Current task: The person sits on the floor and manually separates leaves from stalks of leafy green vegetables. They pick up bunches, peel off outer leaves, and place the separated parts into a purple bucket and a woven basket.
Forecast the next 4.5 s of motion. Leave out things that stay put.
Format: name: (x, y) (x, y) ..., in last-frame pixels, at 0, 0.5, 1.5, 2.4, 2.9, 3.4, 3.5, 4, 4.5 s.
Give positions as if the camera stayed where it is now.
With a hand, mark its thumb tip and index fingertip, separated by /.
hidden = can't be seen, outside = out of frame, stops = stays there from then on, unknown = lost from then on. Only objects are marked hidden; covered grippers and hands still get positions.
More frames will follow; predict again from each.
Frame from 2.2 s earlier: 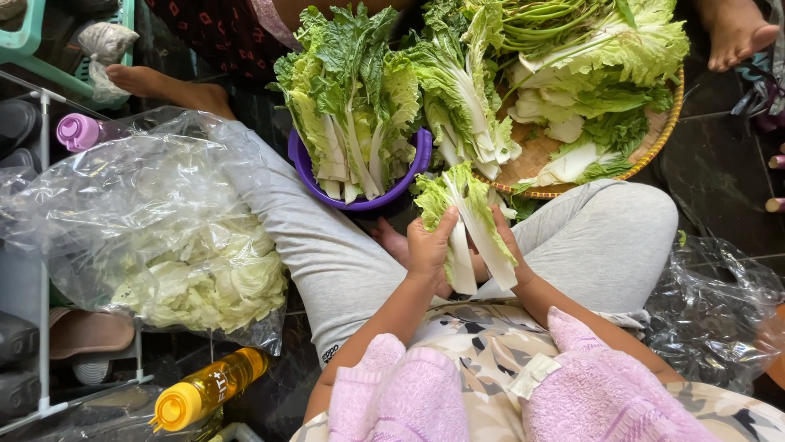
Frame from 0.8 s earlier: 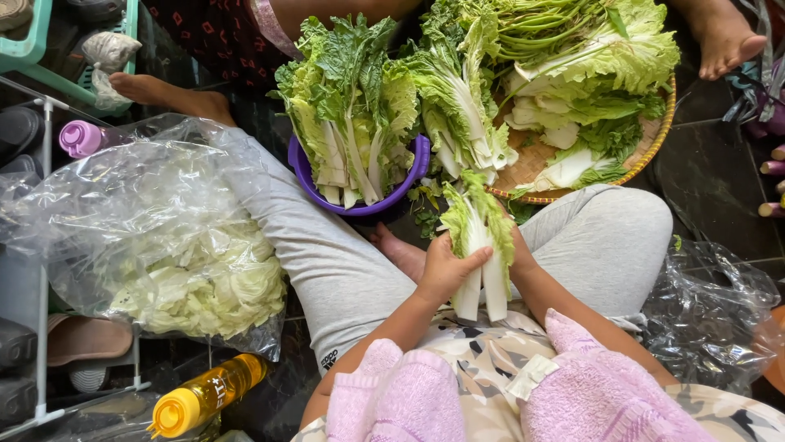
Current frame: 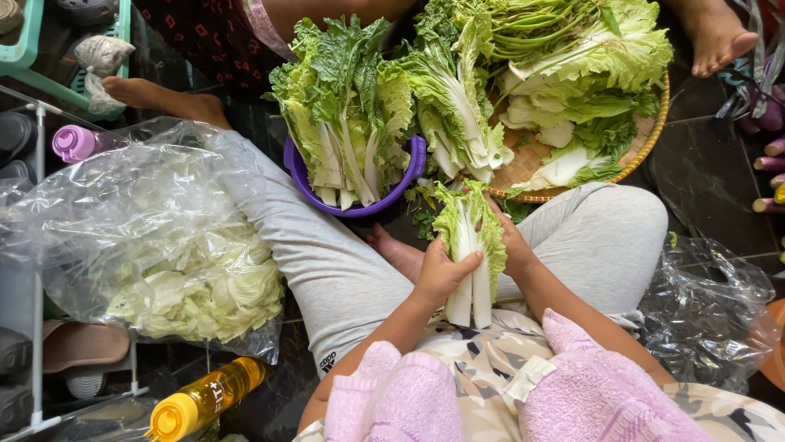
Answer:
pale green cabbage leaf with split stalk: (471, 248) (476, 251) (458, 103) stops
large broad green cabbage leaf: hidden hidden (566, 166) (555, 115) (534, 148) (558, 143) (530, 168) (429, 256) (431, 266)
left hand: (486, 253)/(473, 235) (489, 259)/(478, 243) (467, 157)/(450, 146) (496, 177)/(486, 150) (475, 224)/(467, 202) (501, 195)/(486, 161) (513, 196)/(490, 145) (439, 213)/(440, 196) (448, 221)/(447, 216)
right hand: (471, 233)/(475, 188) (485, 218)/(484, 206) (563, 184)/(538, 169) (592, 86)/(615, 67) (583, 118)/(587, 112) (603, 115)/(610, 112) (569, 137)/(578, 133) (491, 210)/(475, 190) (456, 214)/(452, 199)

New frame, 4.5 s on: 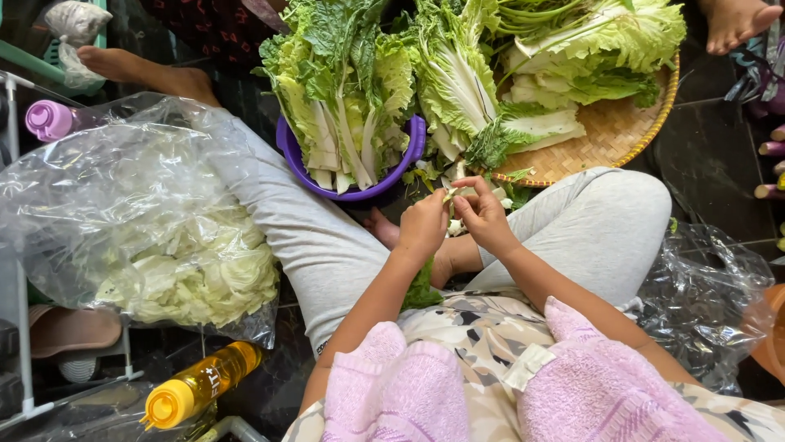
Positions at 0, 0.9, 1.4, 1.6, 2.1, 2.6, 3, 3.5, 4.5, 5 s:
large broad green cabbage leaf: (428, 252) (425, 251) (426, 256) (425, 256) (419, 256) (445, 148) (407, 162) (392, 146) stops
small paring knife: hidden hidden hidden hidden hidden (530, 137) hidden hidden (440, 214) (442, 218)
left hand: (446, 205)/(445, 200) (441, 207)/(446, 202) (445, 210)/(446, 203) (445, 213)/(445, 204) (439, 225)/(441, 194) (374, 186)/(316, 183) (407, 171)/(389, 158) (421, 173)/(398, 162) (391, 144)/(372, 133) (403, 150)/(387, 139)
right hand: (455, 199)/(451, 183) (457, 200)/(453, 186) (461, 201)/(457, 194) (460, 202)/(458, 196) (476, 214)/(486, 200) (506, 157)/(515, 146) (454, 214)/(463, 191) (441, 200)/(457, 175) (452, 220)/(437, 204) (452, 221)/(444, 207)

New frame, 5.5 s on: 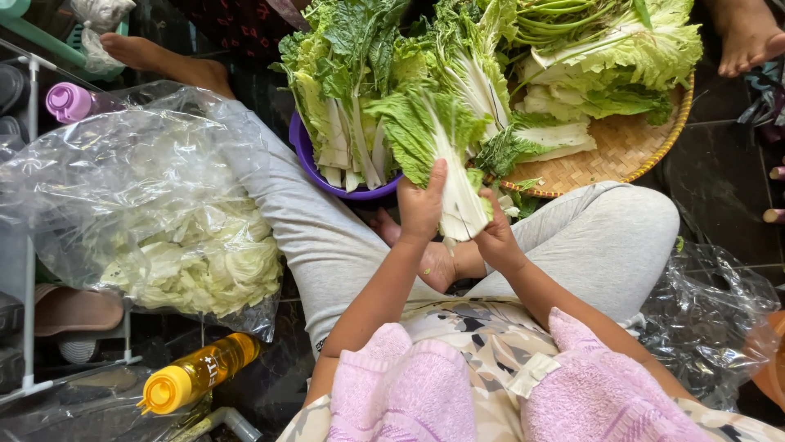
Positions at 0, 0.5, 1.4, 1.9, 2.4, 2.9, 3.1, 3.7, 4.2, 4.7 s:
large broad green cabbage leaf: (439, 157) (454, 167) (465, 179) (464, 180) (488, 206) (490, 215) (485, 215) (488, 33) (479, 88) (479, 88)
small paring knife: (451, 247) (459, 254) (462, 266) (458, 267) hidden hidden hidden hidden hidden hidden
left hand: (443, 164)/(432, 149) (446, 167)/(449, 160) (457, 178)/(462, 173) (481, 183)/(467, 174) (497, 211)/(490, 209) (506, 215)/(500, 212) (497, 215)/(491, 213) (496, 58)/(493, 71) (477, 153)/(471, 138) (541, 210)/(556, 185)
right hand: (466, 227)/(477, 194) (477, 219)/(488, 186) (477, 192)/(475, 170) (476, 201)/(490, 160) (502, 187)/(513, 148) (497, 170)/(507, 137) (512, 169)/(492, 141) (576, 124)/(592, 116) (573, 135)/(582, 133) (598, 171)/(601, 172)

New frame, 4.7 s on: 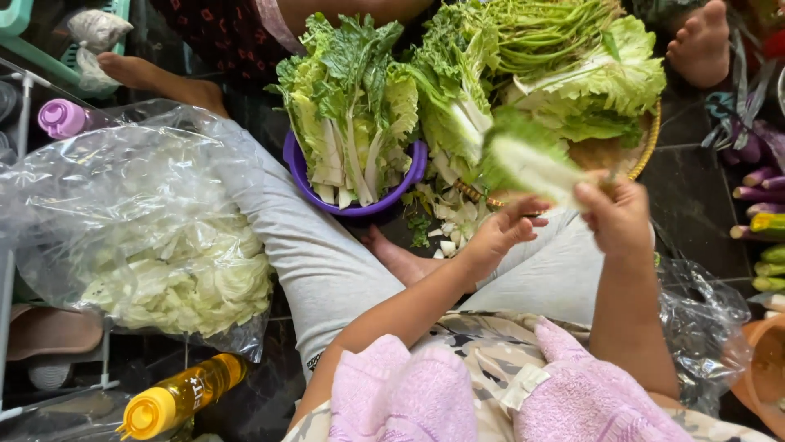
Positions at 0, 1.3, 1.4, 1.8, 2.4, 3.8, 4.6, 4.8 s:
curled green cabbage leaf with white rib: (531, 162) (424, 221) (426, 223) (424, 225) (397, 207) (433, 180) (453, 201) (457, 204)
left hand: (528, 224)/(542, 200) (460, 221)/(446, 217) (462, 219)/(452, 219) (454, 218)/(442, 227) (444, 238)/(432, 241) (424, 182)/(433, 213) (444, 202)/(449, 241) (436, 185)/(440, 195)
right hand: (580, 187)/(583, 188) (468, 228)/(467, 200) (469, 230)/(465, 202) (473, 227)/(462, 206) (461, 248)/(460, 233) (455, 236)/(451, 224) (460, 233)/(469, 193) (453, 233)/(467, 198)

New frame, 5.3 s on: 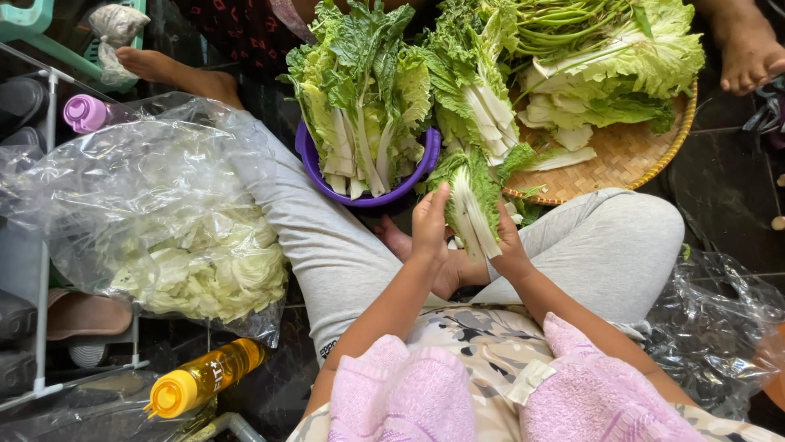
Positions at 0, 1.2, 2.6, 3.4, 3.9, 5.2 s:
curled green cabbage leaf with white rib: (469, 200) (471, 207) (462, 207) (462, 179) (450, 181) (459, 185)
left hand: (445, 181)/(452, 194) (489, 213)/(444, 192) (479, 230)/(450, 195) (456, 196)/(453, 198) stops
right hand: (471, 229)/(476, 192) (487, 224)/(507, 187) (467, 198)/(477, 168) (474, 183)/(480, 187) (471, 193)/(473, 192) (491, 208)/(494, 208)

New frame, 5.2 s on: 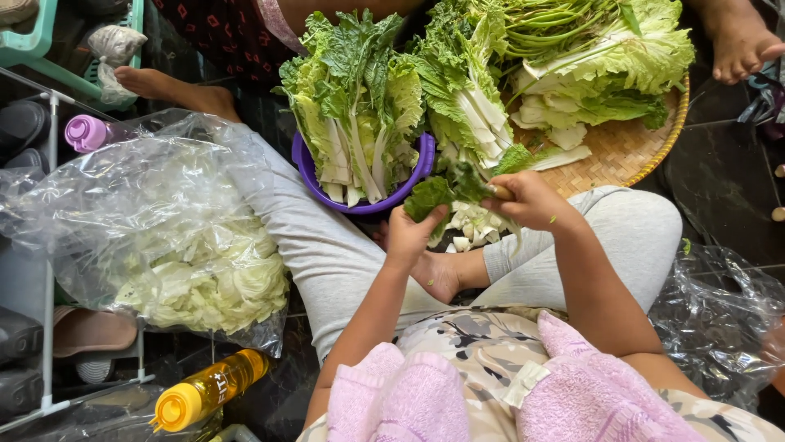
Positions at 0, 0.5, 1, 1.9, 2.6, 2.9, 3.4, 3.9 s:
curled green cabbage leaf with white rib: (454, 190) (492, 73) (446, 113) (466, 97) stops
small narrow cabbage leaf: (542, 157) (542, 157) (542, 157) (525, 163) (418, 199) (422, 200) (427, 205) (439, 206)
small paring knife: (493, 189) hidden hidden hidden hidden hidden (476, 225) hidden
left hand: (447, 203)/(441, 197) (411, 187)/(407, 182) (464, 116)/(458, 116) (540, 214)/(531, 204) (467, 193)/(457, 178) (463, 195)/(457, 195) (466, 200)/(462, 206) (478, 219)/(452, 211)
right hand: (487, 212)/(490, 211) (489, 94)/(507, 103) (533, 118)/(547, 120) (526, 180)/(532, 175) (492, 209)/(484, 190) (478, 219)/(478, 193) (478, 218)/(473, 190) (493, 241)/(504, 216)

